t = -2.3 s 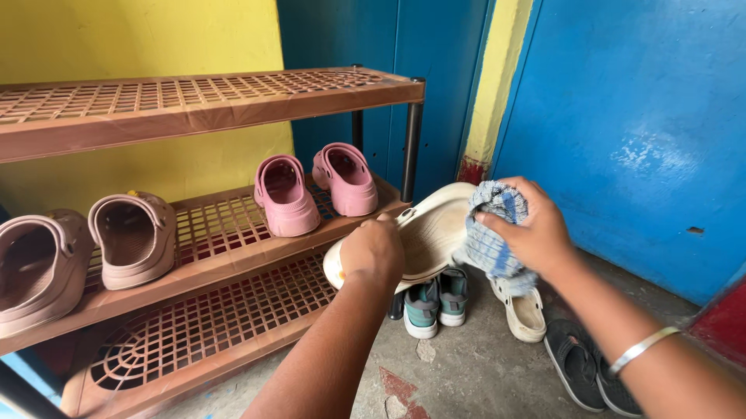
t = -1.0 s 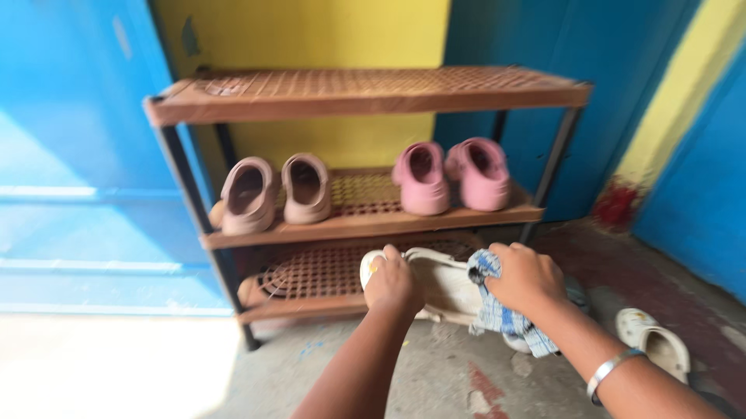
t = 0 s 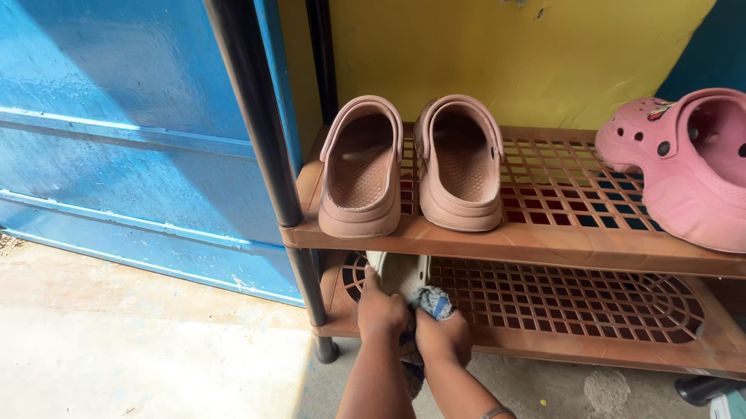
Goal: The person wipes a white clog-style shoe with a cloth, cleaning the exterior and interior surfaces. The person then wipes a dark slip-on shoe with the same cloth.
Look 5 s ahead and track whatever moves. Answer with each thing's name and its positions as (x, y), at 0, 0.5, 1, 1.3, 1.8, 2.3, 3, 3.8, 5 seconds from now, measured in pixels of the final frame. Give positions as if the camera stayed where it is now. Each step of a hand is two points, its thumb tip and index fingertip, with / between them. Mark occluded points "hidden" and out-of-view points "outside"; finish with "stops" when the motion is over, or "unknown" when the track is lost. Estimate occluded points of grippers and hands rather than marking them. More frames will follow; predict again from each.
white clog with charms: (399, 277) (368, 272) outside stops
white clog with charms: outside outside outside outside outside (600, 314) (586, 297) outside outside
blue and white checked cloth: (429, 312) (410, 353) (579, 395) (647, 402) (682, 390) (656, 403) outside outside outside
left hand: (392, 295)/(365, 263) (377, 287)/(353, 258) (417, 318)/(415, 324) (492, 339)/(495, 334) (546, 357)/(538, 315) (592, 368)/(564, 306) (588, 280)/(568, 273) (583, 290)/(583, 271) (722, 314)/outside
right hand: (416, 311)/(435, 321) (412, 341)/(416, 327) (558, 382)/(552, 349) (628, 394)/(616, 350) (668, 378)/(634, 318) (642, 387)/(608, 303) (646, 402)/(599, 300) outside/(663, 416) outside

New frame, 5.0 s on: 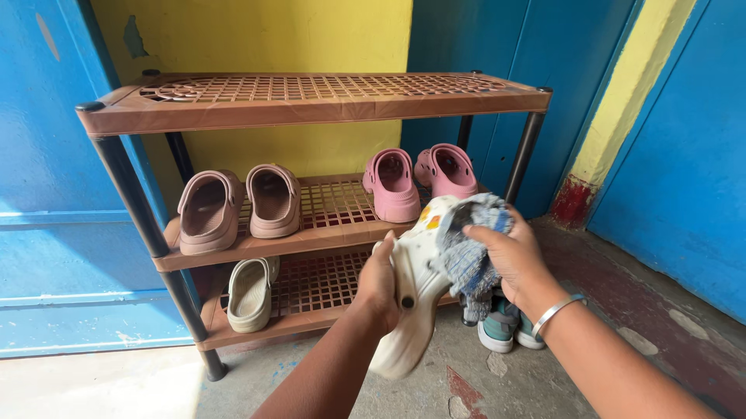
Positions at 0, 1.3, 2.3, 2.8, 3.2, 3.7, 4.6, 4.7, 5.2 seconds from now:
white clog with charms: (417, 279) (389, 277) (368, 229) (367, 259) (373, 261) (371, 258) (375, 257) (372, 248) (364, 263)
blue and white checked cloth: (472, 247) (473, 235) (390, 266) (450, 233) (471, 217) (450, 220) (463, 223) (420, 235) (470, 233)
left hand: (392, 240)/(420, 247) (429, 234)/(421, 254) (344, 215)/(357, 216) (405, 216)/(412, 227) (450, 241)/(443, 242) (420, 230)/(418, 242) (406, 220)/(408, 231) (373, 220)/(386, 226) (434, 230)/(429, 243)
right hand: (469, 229)/(478, 208) (470, 207)/(471, 195) (386, 269)/(387, 248) (443, 225)/(452, 208) (464, 195)/(473, 185) (451, 210)/(461, 196) (470, 201)/(477, 194) (419, 236)/(427, 219) (473, 207)/(483, 195)

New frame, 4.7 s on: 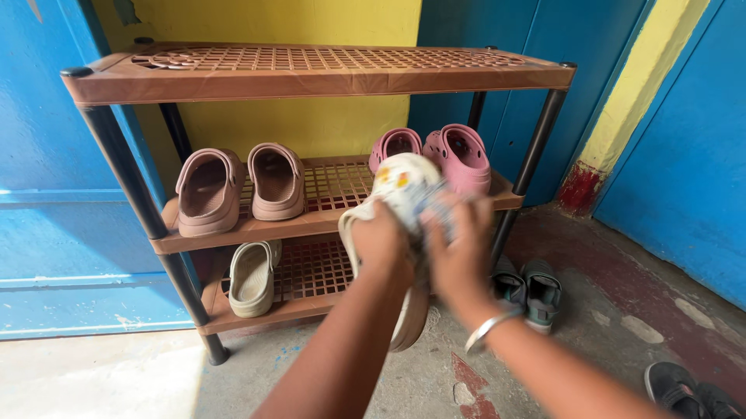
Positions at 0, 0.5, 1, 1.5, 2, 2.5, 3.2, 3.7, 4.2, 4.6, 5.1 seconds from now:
white clog with charms: (394, 227) (398, 250) (419, 257) (385, 241) (412, 241) (376, 287) (408, 285) (404, 288) (417, 307) (416, 303) (445, 300)
blue and white checked cloth: (434, 215) (485, 214) (507, 203) (429, 211) (416, 296) (428, 254) (420, 267) (423, 259) (431, 263) (447, 247) (461, 227)
left hand: (382, 199)/(395, 206) (449, 211)/(441, 224) (494, 238)/(467, 245) (411, 200)/(416, 215) (350, 197)/(413, 211) (387, 209)/(434, 218) (382, 212)/(421, 243) (392, 212)/(405, 252) (408, 232)/(395, 247) (423, 223)/(409, 240) (440, 210)/(429, 222)
right hand: (433, 216)/(442, 198) (490, 187)/(502, 174) (509, 171)/(519, 160) (430, 218)/(435, 199) (412, 262)/(408, 234) (425, 245)/(427, 226) (414, 243)/(412, 228) (412, 232)/(412, 218) (429, 238)/(422, 225) (439, 229)/(428, 215) (456, 212)/(444, 203)

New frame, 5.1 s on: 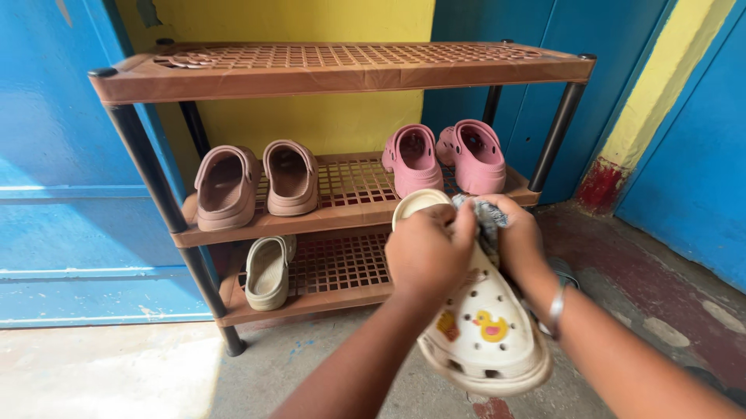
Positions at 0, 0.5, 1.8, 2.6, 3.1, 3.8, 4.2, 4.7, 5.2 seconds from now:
white clog with charms: (469, 297) (399, 256) (388, 248) (401, 231) (401, 246) (403, 249) (410, 233) (414, 227) (436, 188)
blue and white checked cloth: (486, 223) (457, 273) (472, 194) (443, 224) (481, 193) (492, 197) (499, 198) (498, 220) (497, 215)
left hand: (464, 206)/(453, 219) (388, 181)/(382, 198) (431, 196)/(420, 224) (395, 206)/(401, 231) (432, 200)/(426, 228) (453, 206)/(439, 227) (475, 203)/(455, 218) (405, 194)/(422, 212) (471, 191)/(466, 219)
right hand: (480, 209)/(468, 199) (437, 251)/(438, 233) (473, 201)/(482, 177) (432, 241)/(444, 213) (482, 180)/(498, 168) (492, 194)/(500, 172) (497, 188)/(510, 166) (501, 204)/(510, 177) (493, 202)/(490, 153)

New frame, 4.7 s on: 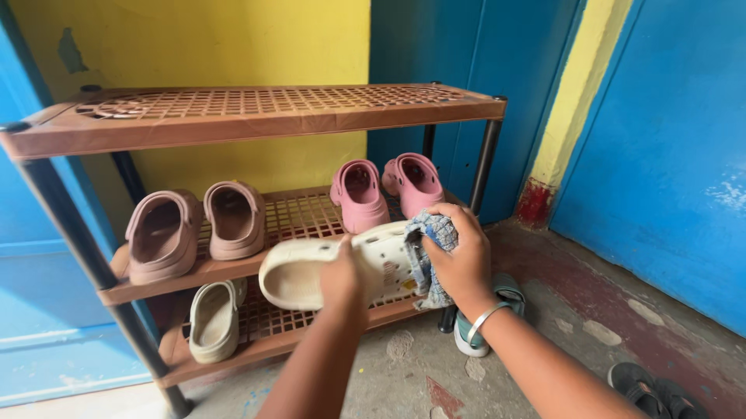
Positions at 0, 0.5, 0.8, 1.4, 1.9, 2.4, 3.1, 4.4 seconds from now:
white clog with charms: (356, 265) (369, 228) (345, 248) (362, 273) (356, 274) (382, 291) (373, 284) (425, 313)
blue and white checked cloth: (429, 254) (423, 251) (404, 318) (413, 292) (414, 289) (444, 253) (420, 276) (449, 224)
left hand: (344, 234)/(363, 250) (400, 230)/(401, 255) (352, 233)/(350, 249) (356, 238)/(353, 252) (350, 240)/(346, 256) (401, 255)/(369, 273) (360, 237)/(358, 264) (428, 268)/(414, 284)
right hand: (430, 238)/(434, 213) (420, 239)/(410, 195) (405, 317)/(375, 274) (415, 244)/(408, 230) (417, 270)/(410, 239) (493, 219)/(452, 233) (404, 266)/(403, 246) (442, 222)/(451, 197)

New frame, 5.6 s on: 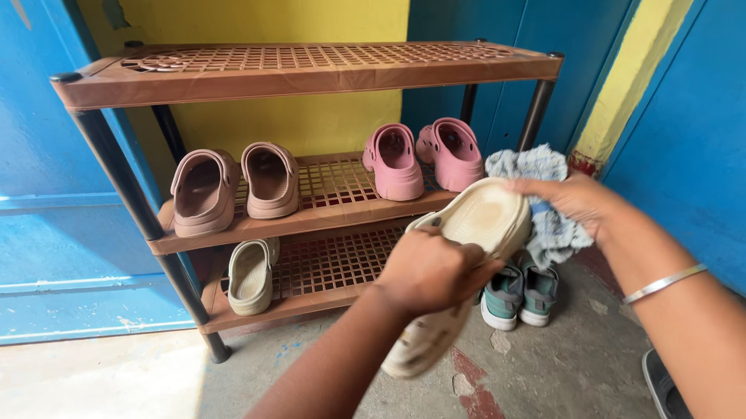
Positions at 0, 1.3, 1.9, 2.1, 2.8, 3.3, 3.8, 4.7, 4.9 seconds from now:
white clog with charms: (460, 268) (430, 225) (448, 212) (457, 208) (403, 224) (447, 242) (430, 216) (407, 235) (409, 221)
blue and white checked cloth: (542, 207) (507, 239) (511, 215) (523, 199) (437, 233) (504, 189) (485, 174) (424, 221) (424, 209)
left hand: (500, 269)/(473, 267) (427, 241)/(379, 223) (440, 219)/(426, 198) (447, 214)/(427, 186) (395, 171)/(421, 174) (449, 211)/(457, 208) (444, 201)/(452, 188) (392, 196)/(431, 192) (396, 191)/(425, 193)
right hand: (512, 190)/(514, 191) (479, 198)/(476, 213) (500, 181)/(501, 180) (501, 164)/(501, 179) (424, 230)/(441, 206) (498, 167)/(522, 155) (473, 167)/(496, 155) (429, 234)/(439, 198) (424, 225)/(430, 190)

